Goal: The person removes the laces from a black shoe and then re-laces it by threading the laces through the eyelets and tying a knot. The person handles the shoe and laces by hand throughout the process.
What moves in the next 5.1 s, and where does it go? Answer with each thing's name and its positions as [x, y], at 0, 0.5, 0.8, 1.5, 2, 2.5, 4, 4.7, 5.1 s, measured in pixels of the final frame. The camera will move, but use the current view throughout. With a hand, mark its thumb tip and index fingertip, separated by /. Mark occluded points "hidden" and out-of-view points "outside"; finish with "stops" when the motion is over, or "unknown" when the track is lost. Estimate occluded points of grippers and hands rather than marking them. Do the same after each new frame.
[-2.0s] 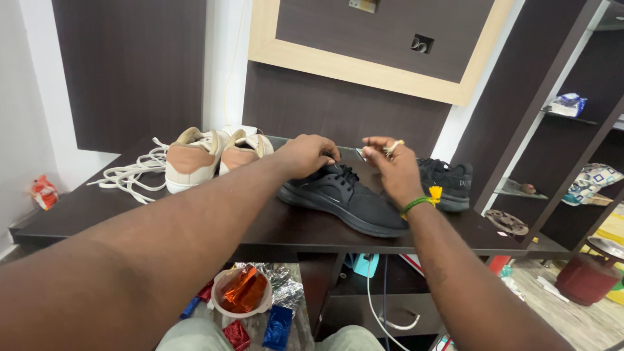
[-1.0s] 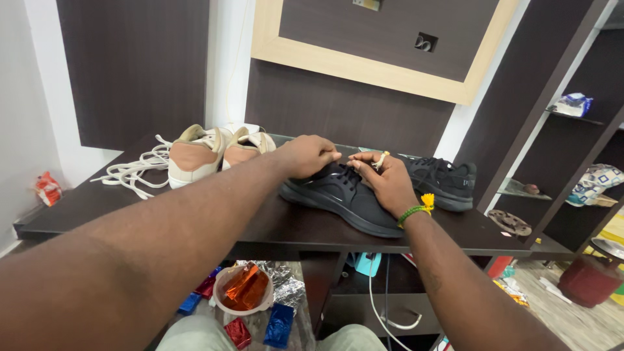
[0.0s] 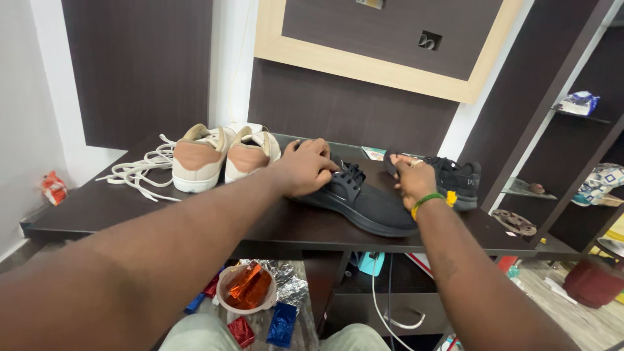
black sneaker: [353, 199] [350, 198] [349, 199] [351, 200] [350, 200] [349, 198] [353, 177] stops
black shoelace: [355, 173] [352, 171] [351, 172] [349, 179] [348, 179] [347, 178] [343, 167] stops
left hand: [326, 174]/[335, 172] [329, 187]/[333, 172] [330, 187]/[327, 173] [328, 189]/[325, 177] [327, 189]/[323, 176] [327, 188]/[322, 156] [312, 190]/[332, 171] [311, 194]/[330, 173] [316, 197]/[329, 178]
right hand: [393, 159]/[392, 158] [375, 140]/[371, 139] [344, 157]/[341, 150] [343, 172]/[337, 171] [340, 175]/[335, 172] [338, 164]/[328, 155] [327, 185]/[321, 191] [339, 178]/[332, 187] [337, 178]/[333, 185]

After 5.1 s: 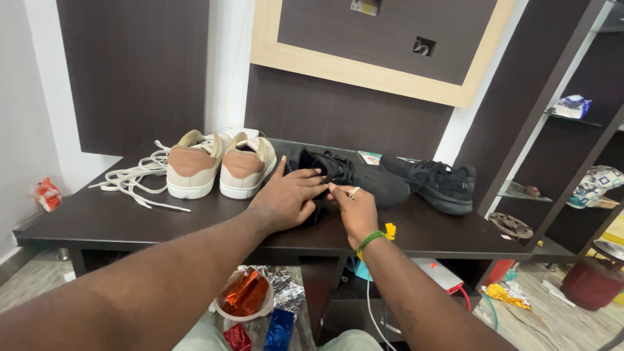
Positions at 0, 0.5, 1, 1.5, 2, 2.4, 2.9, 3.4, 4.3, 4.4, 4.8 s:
right hand: [332, 186]/[328, 193] [328, 190]/[326, 199] [330, 187]/[326, 190] [324, 195]/[324, 199] [323, 205]/[322, 202] [333, 187]/[328, 188] [331, 185]/[327, 187] [328, 190]/[326, 195] [331, 188]/[327, 192] [332, 186]/[328, 190] [321, 195]/[319, 201]

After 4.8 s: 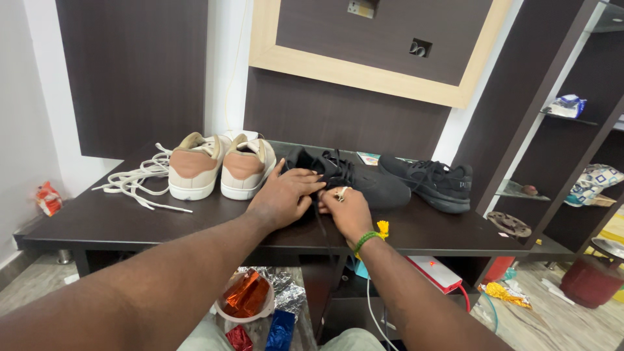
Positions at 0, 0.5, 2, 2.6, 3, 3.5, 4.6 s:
black shoelace: [334, 179] [335, 179] [339, 177] [337, 178] [339, 176] [347, 177] [341, 184]
left hand: [307, 199]/[322, 184] [308, 199]/[322, 184] [332, 189]/[322, 170] [321, 164]/[320, 152] [333, 168]/[323, 175] [337, 173]/[331, 175] [327, 171]/[332, 168]
right hand: [321, 195]/[319, 201] [319, 206]/[320, 207] [332, 192]/[328, 198] [328, 197]/[325, 204] [345, 184]/[347, 183] [354, 217]/[360, 164] [346, 213]/[358, 174]

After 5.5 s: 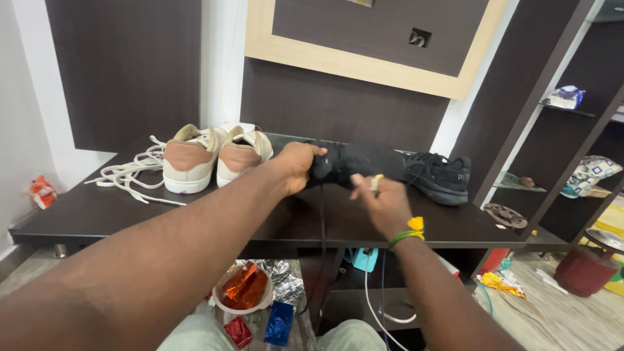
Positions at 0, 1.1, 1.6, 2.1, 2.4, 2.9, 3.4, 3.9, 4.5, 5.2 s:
black sneaker: [349, 166] [333, 149] [334, 151] [332, 169] [317, 189] [318, 186] [325, 198] [322, 197] [327, 198] [331, 204]
black shoelace: [330, 166] [325, 145] [327, 150] [334, 153] [338, 152] [339, 166] [305, 171] [296, 170] [305, 181] [305, 172]
left hand: [324, 147]/[327, 153] [306, 131]/[306, 133] [308, 131]/[310, 134] [327, 109]/[318, 132] [341, 104]/[335, 138] [299, 153]/[300, 163] [292, 156]/[294, 165] [280, 140]/[285, 124] [307, 166]/[298, 200] [295, 157]/[305, 167]
right hand: [352, 180]/[354, 192] [415, 183]/[415, 164] [359, 176]/[350, 192] [351, 164]/[348, 175] [348, 172]/[350, 167] [361, 169]/[353, 162] [365, 170]/[353, 173] [382, 165]/[379, 193] [354, 178]/[355, 192] [363, 171]/[355, 173]

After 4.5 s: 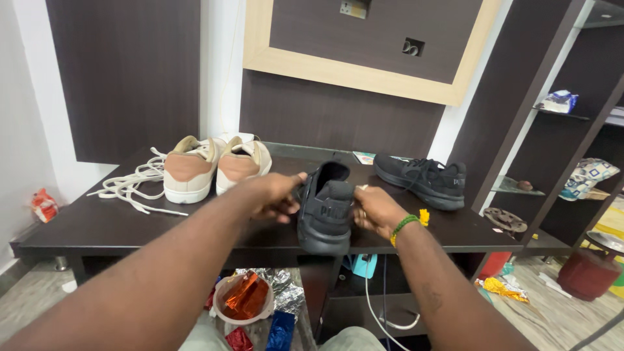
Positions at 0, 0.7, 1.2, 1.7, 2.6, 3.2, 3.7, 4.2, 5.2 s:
black sneaker: [325, 207] [328, 213] [324, 215] [323, 215] [323, 215] [328, 212] [331, 212] [335, 210] [340, 212]
black shoelace: [302, 190] [302, 181] [320, 167] [320, 164] [325, 156] [324, 155] [313, 173] [320, 174] [322, 178]
left hand: [304, 176]/[296, 209] [292, 167]/[303, 177] [318, 152]/[319, 159] [317, 152]/[324, 161] [327, 159]/[334, 157] [314, 138]/[326, 144] [280, 157]/[295, 159] [287, 156]/[303, 159] [290, 161]/[305, 171]
right hand: [350, 186]/[352, 201] [359, 179]/[351, 182] [342, 154]/[339, 151] [329, 148]/[335, 167] [332, 163]/[327, 162] [346, 150]/[349, 160] [358, 163]/[362, 162] [368, 165]/[388, 167] [394, 161]/[410, 168]

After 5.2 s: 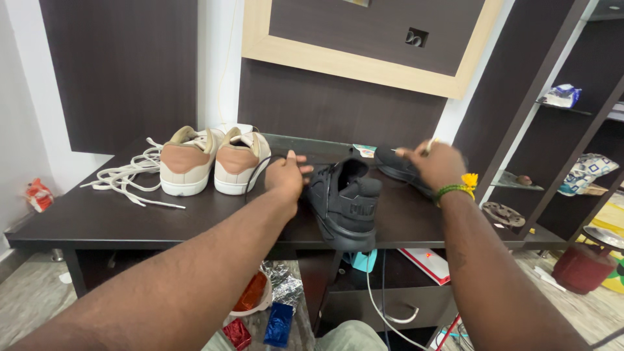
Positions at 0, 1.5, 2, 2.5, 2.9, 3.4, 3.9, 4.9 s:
black shoelace: [324, 169] [326, 173] [328, 168] [337, 163] [333, 160] [333, 160] [330, 162] [334, 157]
left hand: [292, 150]/[306, 161] [306, 171]/[309, 177] [306, 146]/[315, 156] [320, 130]/[327, 140] [315, 126]/[321, 137] [316, 137]/[322, 136] [318, 134]/[321, 135] [325, 135]/[329, 135]
right hand: [397, 151]/[414, 159] [370, 182]/[365, 179] [397, 152]/[387, 159] [369, 133]/[364, 142] [367, 133]/[360, 141] [371, 143]/[365, 140] [370, 146]/[365, 142] [361, 142]/[359, 138]

